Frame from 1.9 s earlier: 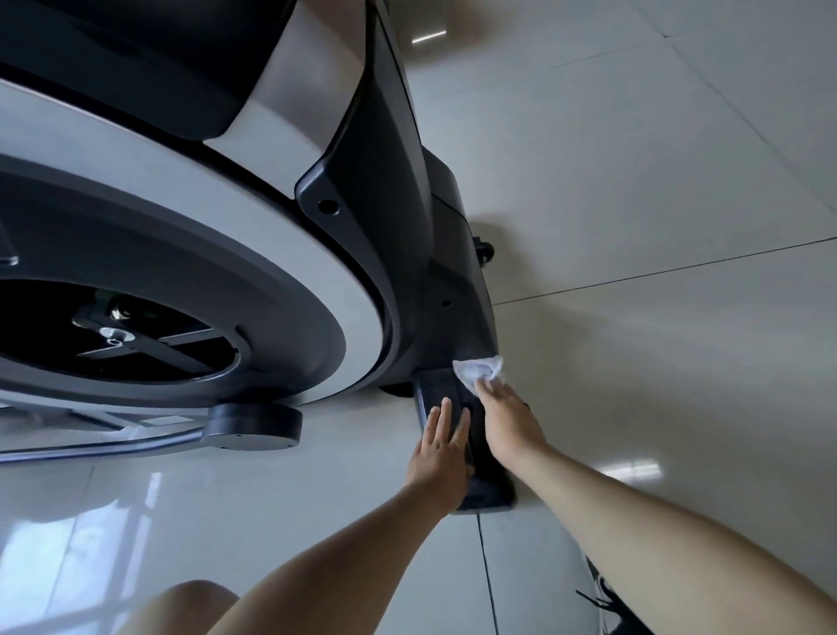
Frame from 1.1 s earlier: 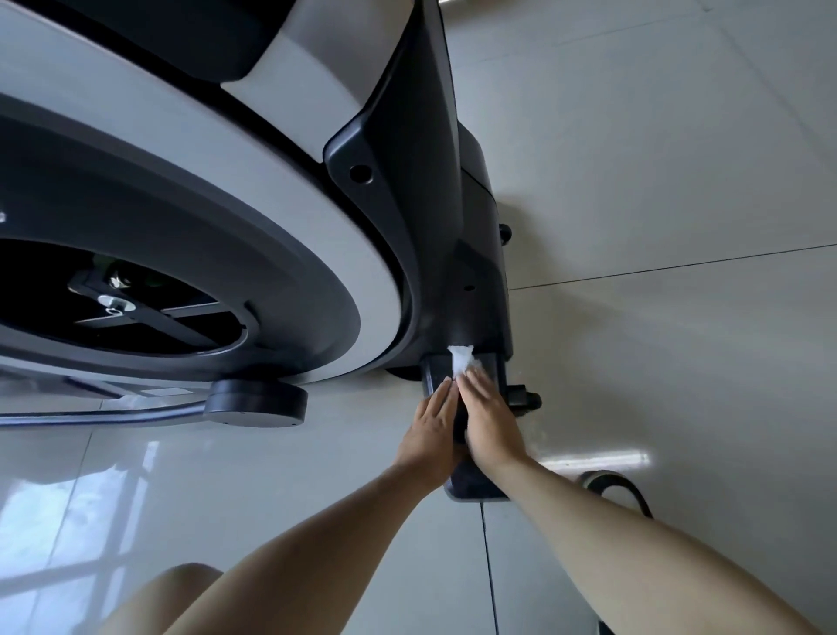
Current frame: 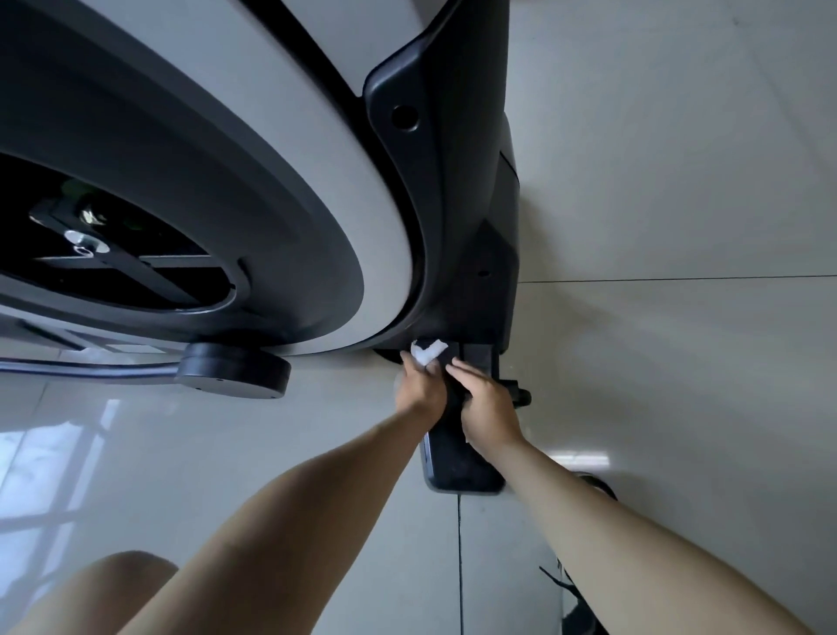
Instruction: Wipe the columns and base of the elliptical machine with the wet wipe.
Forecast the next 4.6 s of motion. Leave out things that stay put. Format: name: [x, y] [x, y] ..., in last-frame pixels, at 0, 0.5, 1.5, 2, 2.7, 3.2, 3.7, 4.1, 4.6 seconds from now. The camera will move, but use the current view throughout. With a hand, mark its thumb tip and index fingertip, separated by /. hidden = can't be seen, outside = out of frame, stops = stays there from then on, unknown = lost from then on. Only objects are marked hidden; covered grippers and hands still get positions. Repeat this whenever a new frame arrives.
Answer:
white wet wipe: [428, 351] [431, 428] [430, 379] [439, 455] [464, 449] [480, 436] [499, 458] [476, 483] [442, 480]
left hand: [431, 361]/[415, 353] [416, 418]/[432, 433] [428, 384]/[425, 387] [438, 472]/[438, 470] [452, 457]/[465, 411] [456, 466]/[461, 420] [452, 471]/[446, 420] [434, 485]/[435, 435] [405, 472]/[425, 434]
right hand: [478, 402]/[451, 366] [485, 456]/[454, 412] [464, 432]/[450, 433] [490, 466]/[461, 438] [477, 440]/[475, 445] [502, 447]/[498, 445] [502, 456]/[500, 496] [479, 474]/[490, 490] [455, 472]/[459, 487]

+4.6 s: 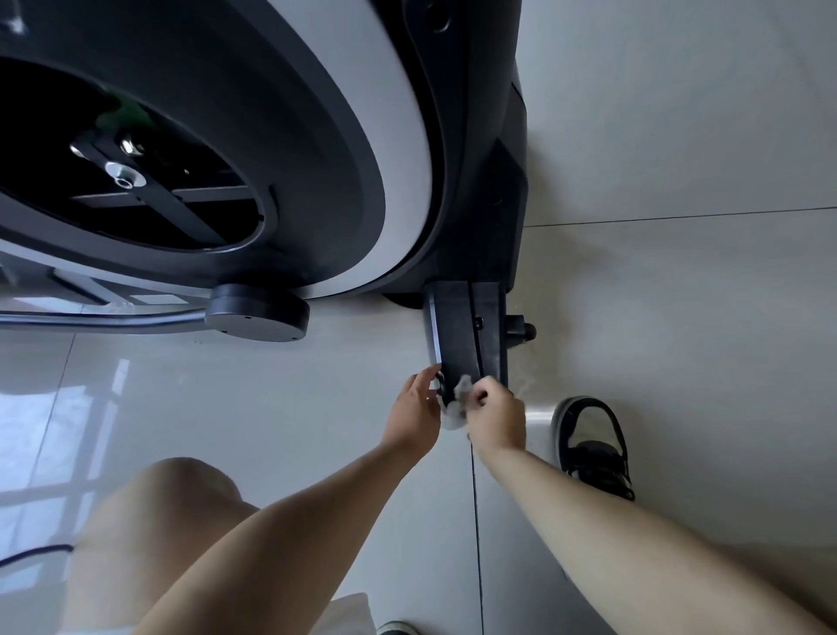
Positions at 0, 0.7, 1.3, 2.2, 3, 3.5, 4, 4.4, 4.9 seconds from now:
white wet wipe: [458, 403] [477, 365] [429, 296] [447, 295] [453, 294] [486, 332] [511, 331] [510, 308] [495, 213]
left hand: [424, 398]/[440, 365] [428, 371]/[436, 347] [419, 367]/[422, 345] [422, 340]/[424, 322] [437, 271]/[447, 284] [426, 279]/[429, 270] [449, 276]/[446, 276] [515, 276]/[509, 276] [473, 245]/[472, 245]
right hand: [470, 396]/[474, 407] [485, 366]/[485, 373] [433, 300]/[444, 309] [455, 291]/[452, 276] [444, 275]/[443, 268] [486, 290]/[479, 278] [522, 290]/[522, 272] [512, 270]/[504, 274] [500, 218]/[514, 207]

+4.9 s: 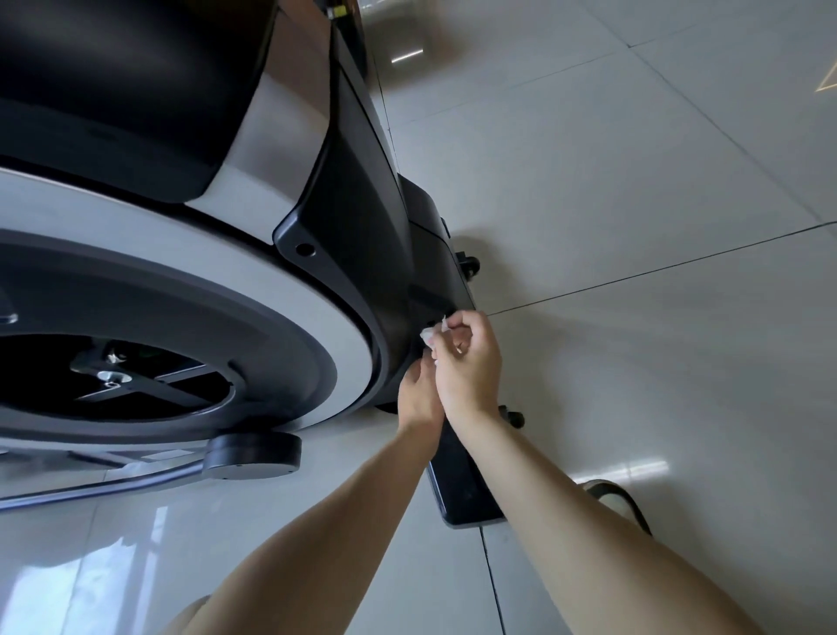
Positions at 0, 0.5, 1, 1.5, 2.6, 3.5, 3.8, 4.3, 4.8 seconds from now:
white wet wipe: [432, 335] [471, 377] [456, 433] [468, 465] [507, 344] hidden hidden hidden hidden
left hand: [428, 358]/[433, 355] [430, 417]/[431, 398] [425, 459]/[418, 409] [450, 463]/[419, 410] [505, 358]/[514, 330] unknown
right hand: [439, 337]/[445, 328] [485, 365]/[483, 355] [461, 428]/[465, 434] [474, 463]/[475, 471] [510, 335]/[504, 340] unknown

